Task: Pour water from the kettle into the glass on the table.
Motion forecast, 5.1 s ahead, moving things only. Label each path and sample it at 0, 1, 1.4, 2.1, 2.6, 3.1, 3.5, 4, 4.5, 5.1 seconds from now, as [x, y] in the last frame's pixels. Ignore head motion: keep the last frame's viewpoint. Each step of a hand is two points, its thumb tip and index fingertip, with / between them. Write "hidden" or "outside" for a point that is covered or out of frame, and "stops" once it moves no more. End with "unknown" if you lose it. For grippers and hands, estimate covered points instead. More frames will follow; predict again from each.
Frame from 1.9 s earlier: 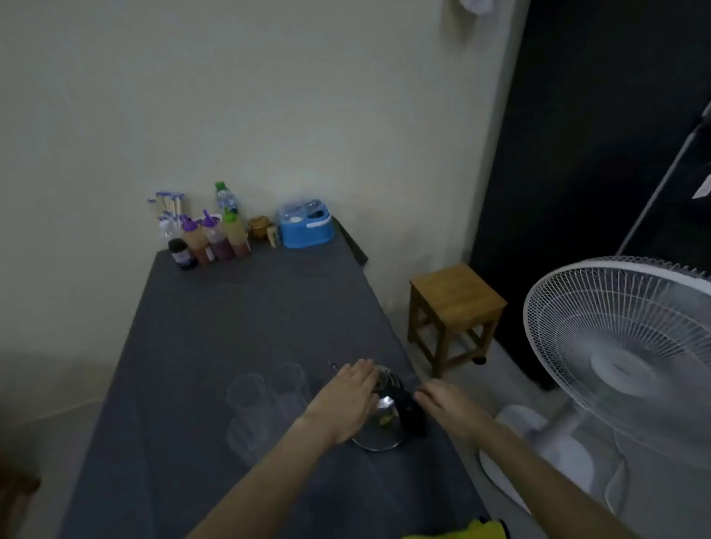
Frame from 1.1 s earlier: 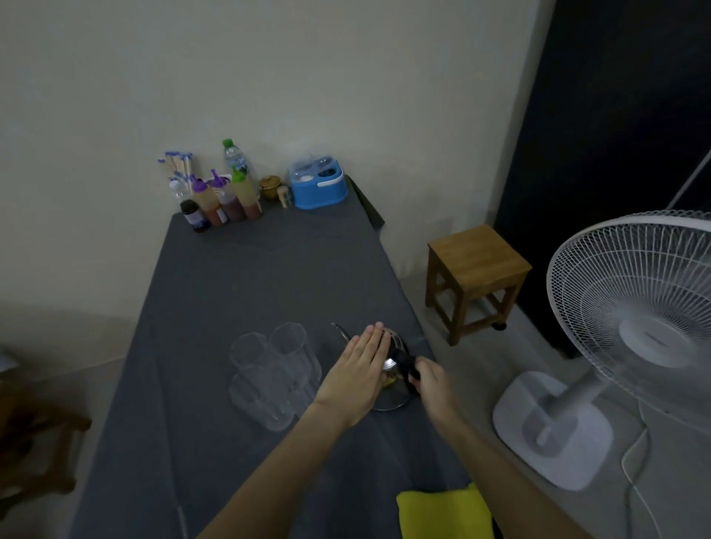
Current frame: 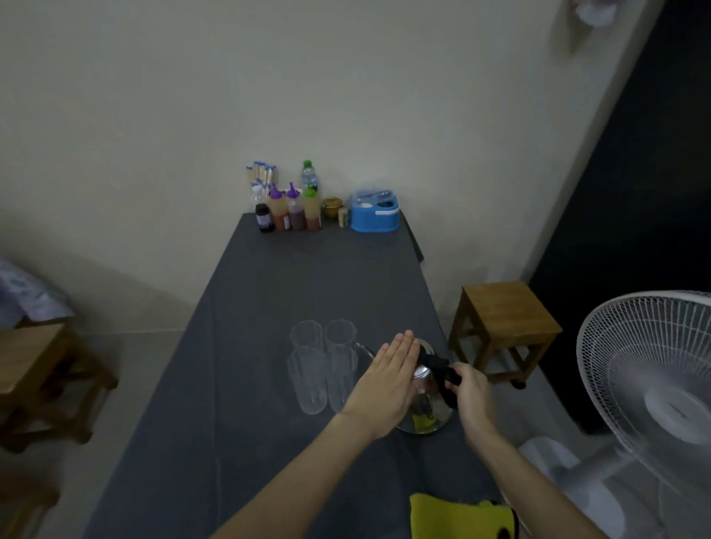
left hand: [415, 376]/[413, 340] [402, 375]/[398, 333] [401, 379]/[398, 336] [397, 375]/[394, 333] [399, 375]/[395, 333] [396, 369]/[392, 331] stops
right hand: [456, 367]/[440, 373] [453, 353]/[435, 366] [449, 359]/[431, 372] [448, 351]/[431, 365] [446, 351]/[429, 362] [444, 346]/[428, 358] [445, 347]/[429, 358] [446, 345]/[429, 358] [446, 340]/[430, 353] [449, 340]/[431, 352]

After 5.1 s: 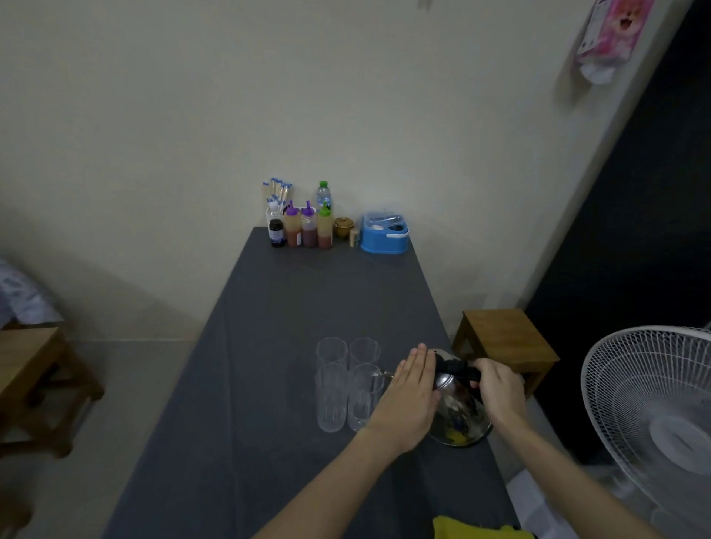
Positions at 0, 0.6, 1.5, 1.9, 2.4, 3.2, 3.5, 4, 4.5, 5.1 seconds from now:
steel kettle with black handle: [457, 400] [456, 400] [458, 400] [458, 403] [441, 388] [425, 383] [428, 380] [429, 377] stops
left hand: [436, 386]/[430, 346] [436, 384]/[429, 345] [437, 385]/[430, 344] [441, 387]/[434, 347] [427, 372]/[423, 332] [405, 370]/[395, 330] [407, 368]/[395, 328] stops
right hand: [482, 363]/[464, 373] [483, 359]/[465, 371] [484, 359]/[469, 376] [487, 365]/[470, 380] [474, 352]/[456, 363] [447, 337]/[436, 359] [450, 335]/[439, 360] [449, 332]/[440, 356] [448, 327]/[439, 353] [450, 326]/[442, 352]

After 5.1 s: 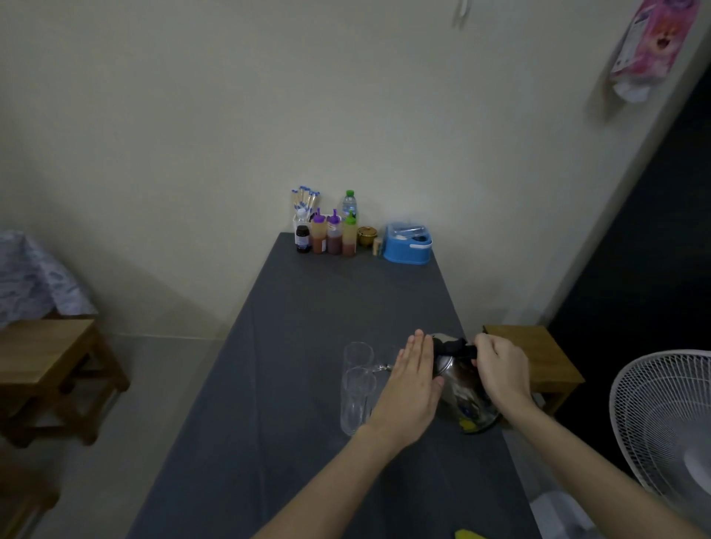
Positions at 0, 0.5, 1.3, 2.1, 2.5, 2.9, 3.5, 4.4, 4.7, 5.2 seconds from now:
steel kettle with black handle: [461, 382] [462, 382] [461, 382] [461, 380] [469, 386] [475, 370] [473, 354] [474, 351] stops
left hand: [446, 375]/[426, 333] [448, 374]/[427, 334] [438, 373]/[425, 332] [441, 371]/[426, 331] [458, 365]/[447, 332] [469, 347]/[460, 316] [454, 344]/[442, 312] [453, 342]/[439, 309] stops
right hand: [481, 336]/[473, 362] [482, 337]/[476, 364] [482, 333]/[475, 360] [484, 335]/[476, 360] [499, 345]/[484, 355] [510, 336]/[494, 341] [491, 312]/[484, 335] [488, 310]/[487, 334] [488, 307]/[485, 332] [490, 305]/[492, 329]

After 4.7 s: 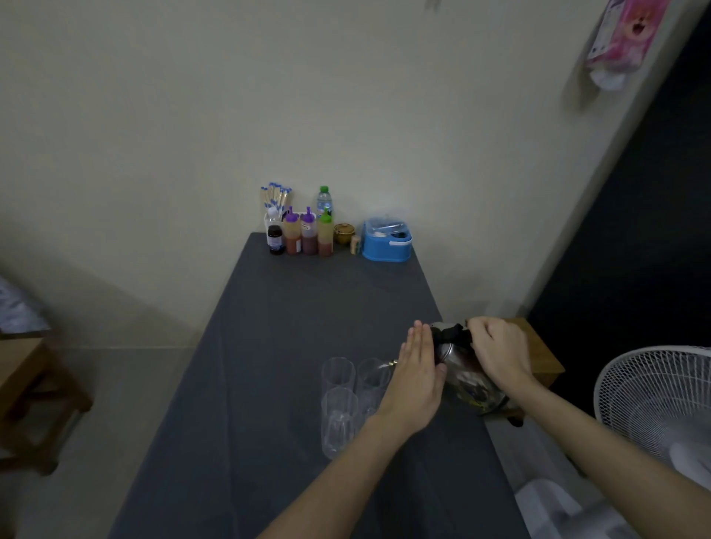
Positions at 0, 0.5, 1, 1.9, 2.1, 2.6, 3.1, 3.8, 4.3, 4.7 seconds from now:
steel kettle with black handle: [464, 367] [468, 366] [469, 366] [470, 376] [473, 382] [453, 365] [423, 357] [424, 350] [420, 345] [416, 344]
left hand: [440, 361]/[424, 322] [442, 359]/[424, 320] [443, 360]/[425, 320] [443, 365]/[428, 324] [447, 365]/[434, 326] [434, 342]/[426, 305] [398, 345]/[383, 309] [398, 345]/[381, 309] [395, 344]/[377, 307] [390, 344]/[371, 307]
right hand: [477, 319]/[476, 347] [479, 318]/[483, 346] [481, 317]/[483, 346] [485, 325]/[481, 353] [492, 329]/[486, 357] [484, 318]/[471, 343] [436, 304]/[439, 333] [431, 301]/[430, 328] [423, 296]/[427, 323] [415, 294]/[420, 321]

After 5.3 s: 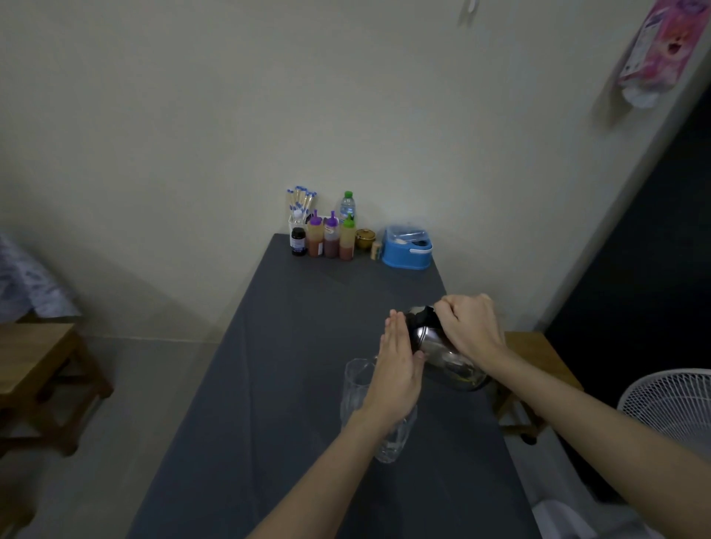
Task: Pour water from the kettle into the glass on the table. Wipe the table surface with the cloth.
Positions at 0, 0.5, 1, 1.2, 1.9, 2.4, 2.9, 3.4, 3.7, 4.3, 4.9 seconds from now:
steel kettle with black handle: [444, 349] [444, 350] [445, 357] [448, 363] [490, 421] [493, 440] [498, 447] [485, 436] stops
yellow cloth with black trim: hidden hidden hidden hidden outside outside outside outside outside outside [433, 495]
left hand: [418, 348]/[398, 310] [417, 349]/[398, 310] [420, 351]/[404, 313] [424, 353]/[413, 315] [487, 397]/[491, 364] [492, 419]/[498, 388] [494, 432]/[508, 402] outside/[417, 521] outside/[366, 514] outside/[345, 511] outside/[339, 509]
right hand: [441, 300]/[447, 327] [441, 301]/[443, 327] [454, 309]/[458, 335] [466, 317]/[465, 343] [526, 403]/[511, 414] [526, 436]/[516, 435] [532, 448]/[521, 445] outside outside outside/[425, 532] [421, 523]/[415, 487]

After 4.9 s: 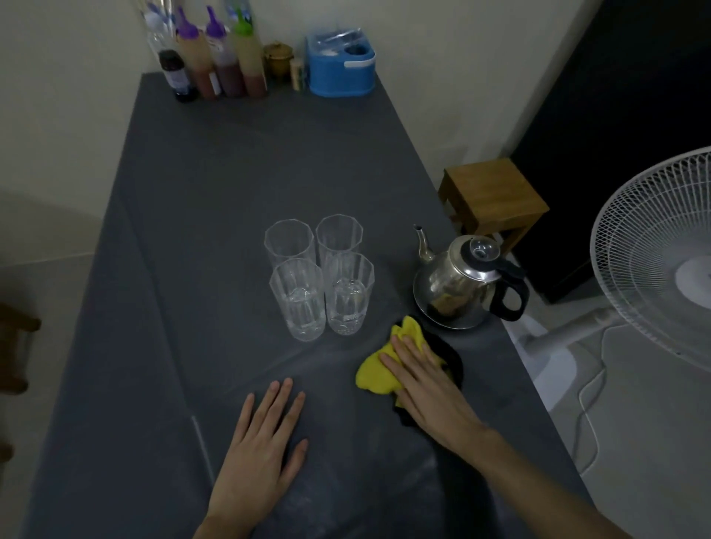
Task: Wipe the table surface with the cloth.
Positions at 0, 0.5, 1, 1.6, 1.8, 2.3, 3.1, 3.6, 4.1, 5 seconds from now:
yellow cloth with black trim: [405, 363] [411, 353] [402, 327] [415, 387] [390, 381] [325, 394] [281, 390] [404, 383] [285, 460] [325, 514]
left hand: [306, 435]/[301, 395] [307, 435]/[301, 395] [306, 438]/[302, 394] [238, 439]/[229, 405] [237, 440]/[225, 405] [235, 441]/[225, 405] [234, 444]/[224, 406] stops
right hand: [396, 385]/[385, 352] [405, 380]/[391, 343] [394, 344]/[387, 311] [411, 420]/[405, 371] [370, 410]/[376, 358] [313, 432]/[305, 382] [298, 417]/[289, 375] [415, 404]/[414, 364] [315, 483]/[292, 450] outside/[322, 494]

